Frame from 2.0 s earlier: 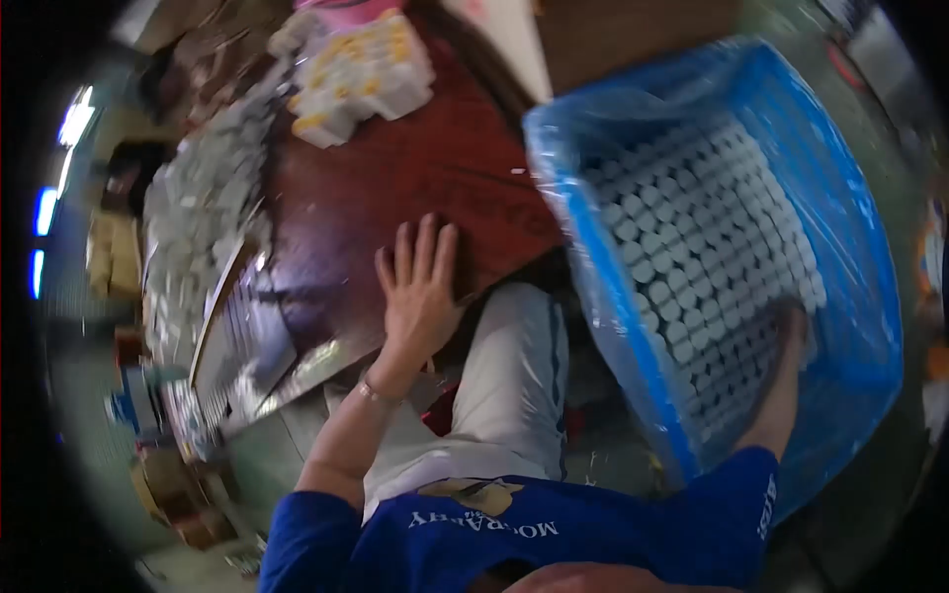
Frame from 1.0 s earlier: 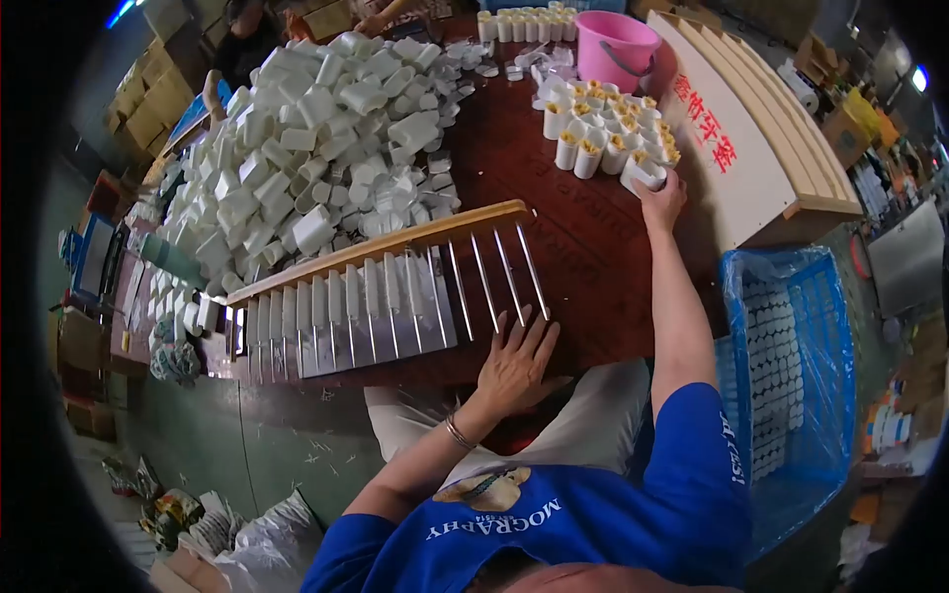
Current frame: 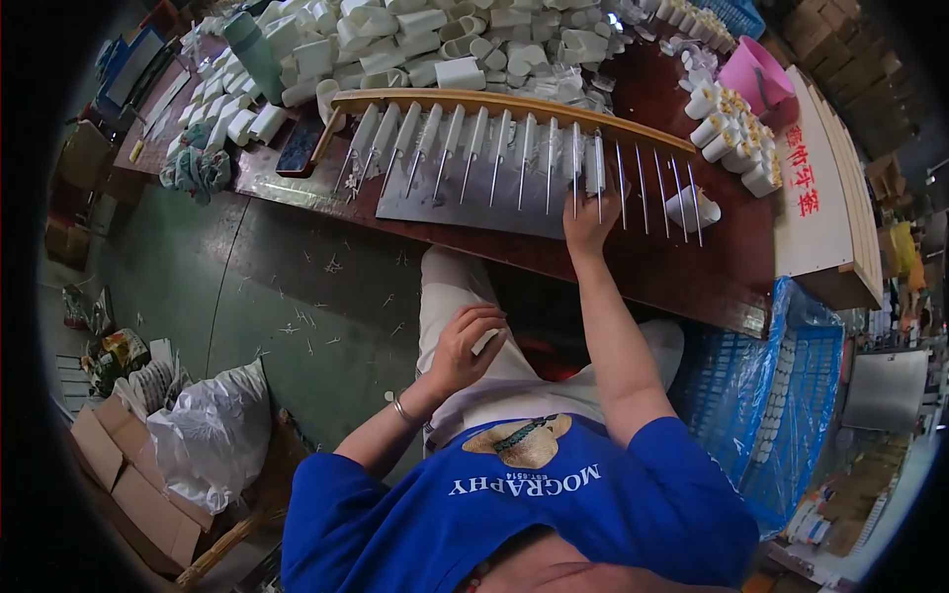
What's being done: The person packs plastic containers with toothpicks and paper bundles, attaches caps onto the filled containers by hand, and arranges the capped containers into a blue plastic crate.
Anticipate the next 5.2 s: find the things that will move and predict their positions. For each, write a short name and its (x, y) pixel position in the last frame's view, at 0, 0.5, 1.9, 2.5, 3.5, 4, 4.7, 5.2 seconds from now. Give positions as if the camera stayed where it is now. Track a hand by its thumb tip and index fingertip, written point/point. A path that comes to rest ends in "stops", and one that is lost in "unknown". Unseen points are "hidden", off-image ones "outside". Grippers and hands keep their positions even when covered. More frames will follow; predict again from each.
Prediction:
white paper bundle: (595, 163) (597, 161) (627, 340) (686, 335) (724, 209) (728, 205) (720, 209) (715, 211)
left hand: (504, 337)/(502, 326) (501, 333)/(504, 327) (611, 356)/(609, 343) (661, 332)/(661, 330) (698, 226)/(696, 194) stops
right hand: (568, 178)/(588, 153) (571, 166)/(594, 146) (606, 333)/(618, 328) (700, 314)/(679, 326) (735, 207)/(737, 211) (722, 194)/(720, 193) (706, 198)/(706, 178) (728, 223)/(729, 211)

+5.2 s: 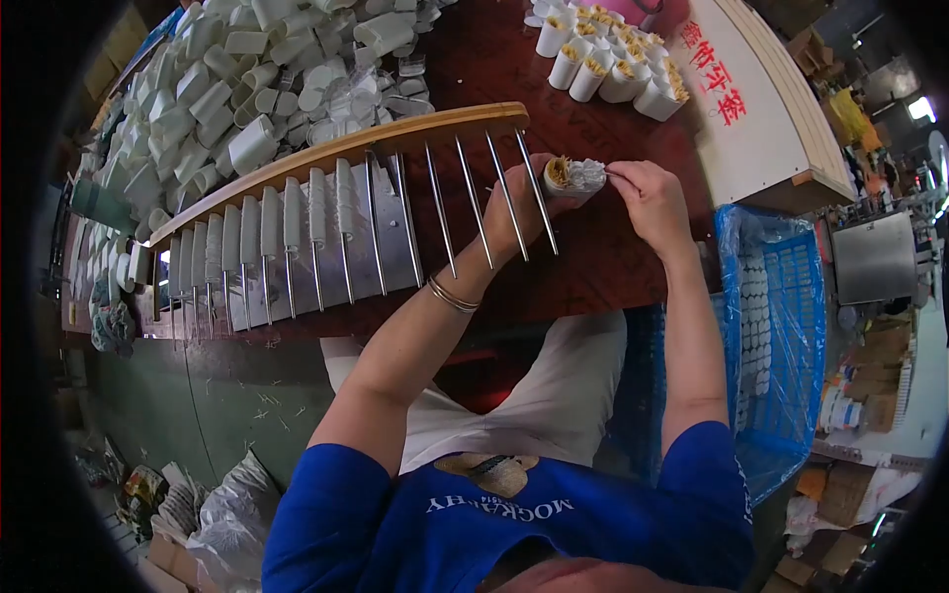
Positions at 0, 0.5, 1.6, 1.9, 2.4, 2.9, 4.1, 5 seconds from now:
left hand: (574, 202)/(560, 162) (573, 203)/(561, 164) (574, 203)/(561, 164) (574, 203)/(563, 164) (575, 203)/(563, 167) (577, 203)/(564, 170) (573, 206)/(557, 167) (561, 210)/(542, 178)
right hand: (615, 180)/(612, 163) (616, 176)/(620, 170) (615, 155)/(623, 158) (603, 157)/(611, 165) (601, 151)/(607, 151) (636, 146)/(635, 146) (601, 159)/(596, 157) (389, 186)/(389, 192)

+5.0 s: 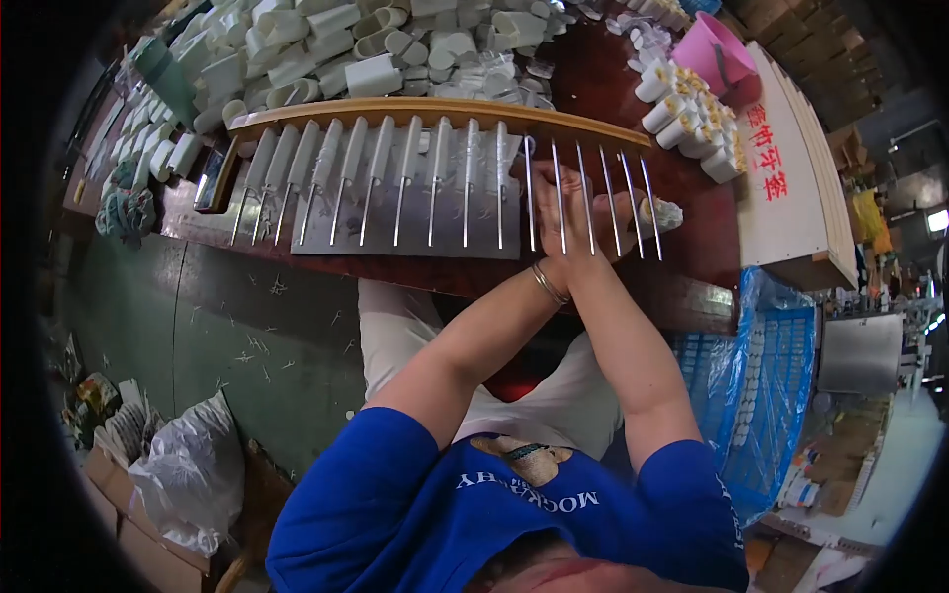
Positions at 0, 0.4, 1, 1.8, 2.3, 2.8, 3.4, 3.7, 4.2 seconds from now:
white toothpick container: (658, 216) (657, 218) (661, 221) (660, 222) (659, 222) (657, 220) (597, 272) stops
white paper bundle: (669, 215) (668, 213) (673, 219) (674, 219) (672, 218) (646, 241) (608, 271) (612, 271) (606, 265)
few white picks: hidden (580, 306) (708, 221) (689, 217) hidden hidden hidden hidden hidden
left hand: (643, 232)/(638, 202) (645, 235)/(644, 201) (654, 243)/(656, 209) (654, 241)/(659, 206) (651, 240)/(655, 204) (655, 237)/(650, 204) (581, 292)/(587, 248) stops
right hand: (527, 164)/(526, 169) (581, 313)/(577, 311) (709, 220)/(711, 216) (697, 212)/(699, 209) (691, 231)/(691, 216) (676, 207)/(662, 191) (519, 85)/(520, 37) (543, 108)/(542, 77) (624, 153)/(632, 162)

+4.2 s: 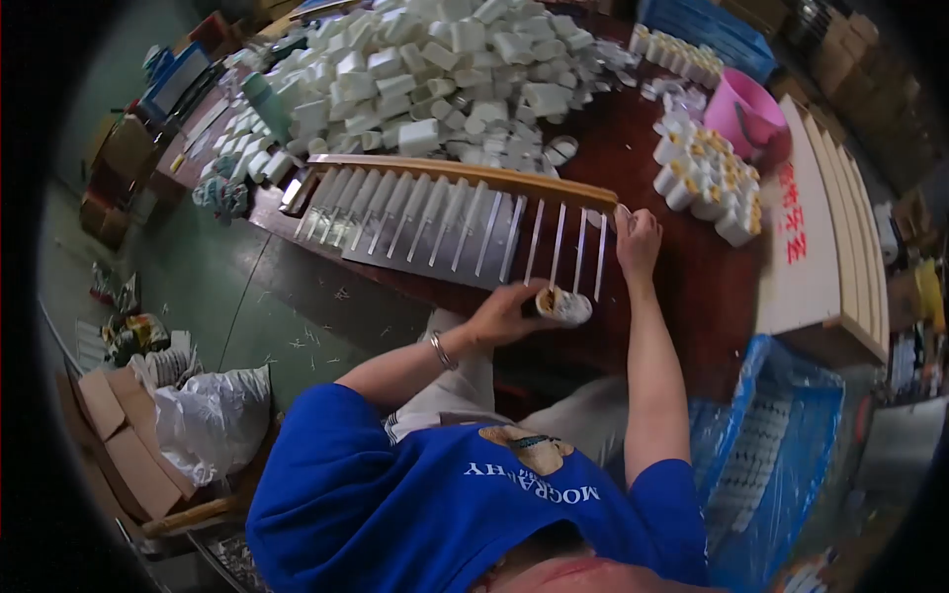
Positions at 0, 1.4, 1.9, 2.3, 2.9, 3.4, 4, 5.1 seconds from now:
white toothpick container: (562, 307) (634, 315) (643, 362) (635, 363) (635, 356) (640, 334) (639, 347) (615, 363)
white paper bundle: (574, 307) (642, 318) (659, 369) (653, 370) (647, 362) hidden hidden hidden
clear plastic cap: hidden (655, 300) (670, 345) (673, 349) (660, 336) (666, 301) (665, 316) (637, 341)
left hand: (552, 326)/(554, 294) (631, 333)/(639, 294) (641, 384)/(655, 348) (638, 380)/(650, 341) (638, 372)/(649, 337) (652, 321)/(648, 317) (647, 355)/(648, 333) (625, 369)/(630, 346)
right hand: (619, 211)/(631, 221) (660, 308)/(661, 287) (684, 352)/(682, 327) (683, 364)/(684, 332) (667, 345)/(667, 318) (674, 311)/(673, 291) (676, 327)/(673, 303) (642, 352)/(646, 322)

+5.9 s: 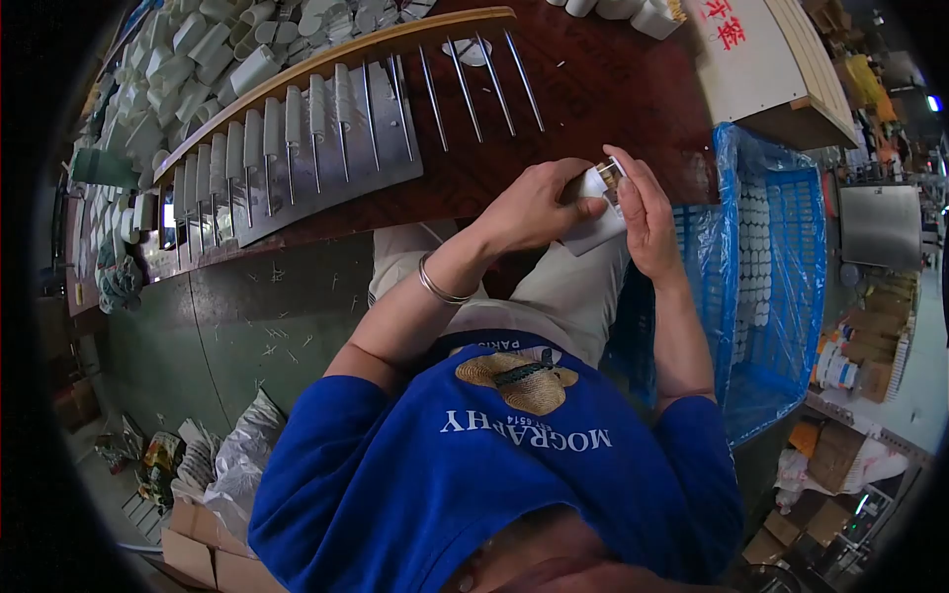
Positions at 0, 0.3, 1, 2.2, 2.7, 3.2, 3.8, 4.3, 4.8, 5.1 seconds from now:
white toothpick container: (593, 211) (588, 214) (594, 218) (765, 321) (745, 320) (748, 315) hidden hidden hidden hidden
white toothpick container: (620, 1) (620, 1) (620, 1) (620, 1) (620, 1) (620, 1) (620, 1) outside (582, 93) (571, 90)
clear plastic cap: (612, 175) (607, 181) (618, 188) (781, 316) (748, 319) (750, 314) hidden hidden hidden hidden
left hand: (602, 211)/(594, 188) (600, 214)/(586, 179) (603, 201)/(595, 167) (730, 290)/(740, 219) (627, 186)/(629, 141) (618, 188)/(630, 141) (542, 200)/(542, 158) (541, 193)/(535, 153) (567, 125)/(551, 71) (552, 126)/(542, 74)
right hand: (625, 186)/(609, 150) (615, 195)/(603, 158) (634, 209)/(636, 148) (775, 344)/(777, 322) (738, 325)/(746, 325) (739, 330)/(743, 330) (591, 14)/outside (574, 3)/outside (558, 109)/(580, 88) (563, 154)/(566, 145)

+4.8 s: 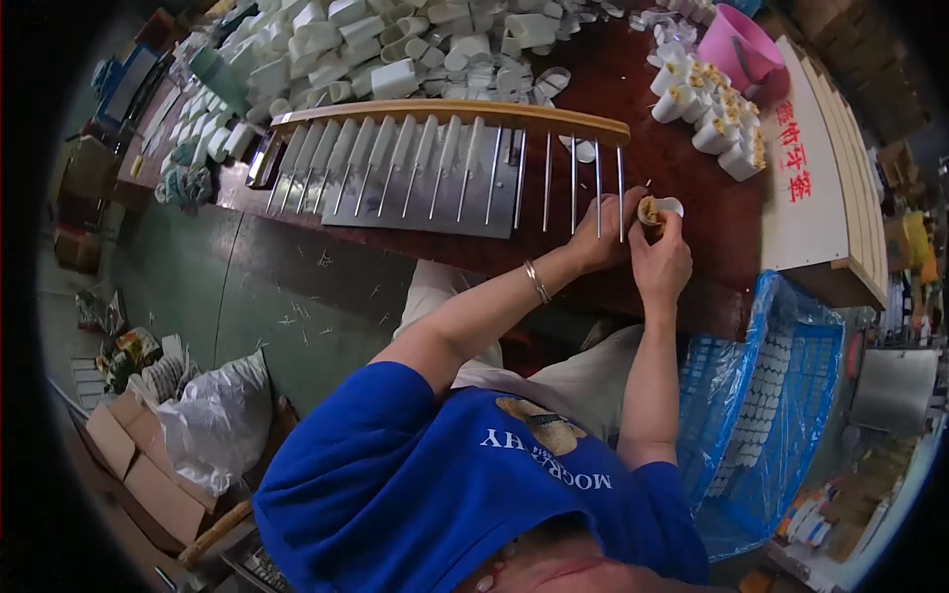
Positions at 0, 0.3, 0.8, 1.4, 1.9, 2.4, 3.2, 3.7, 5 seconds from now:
white paper bundle: (476, 147) (476, 147) (475, 149) (473, 272) (548, 297) (588, 336) (661, 328) (690, 246) (658, 207)
left hand: (639, 239)/(642, 189) (628, 236)/(634, 189) (445, 328)/(449, 309) (511, 295)/(505, 246) (572, 302)/(588, 303) (579, 360)/(589, 346) (631, 335)/(632, 321) (631, 256)/(628, 206) (644, 231)/(646, 196)
right hand: (637, 224)/(660, 212) (632, 265)/(636, 259) (466, 163)/(472, 133) (472, 273)/(487, 254) (557, 351)/(571, 315) (558, 347)/(576, 329) (654, 304)/(654, 308) (726, 222)/(718, 237) (669, 184)/(653, 178)

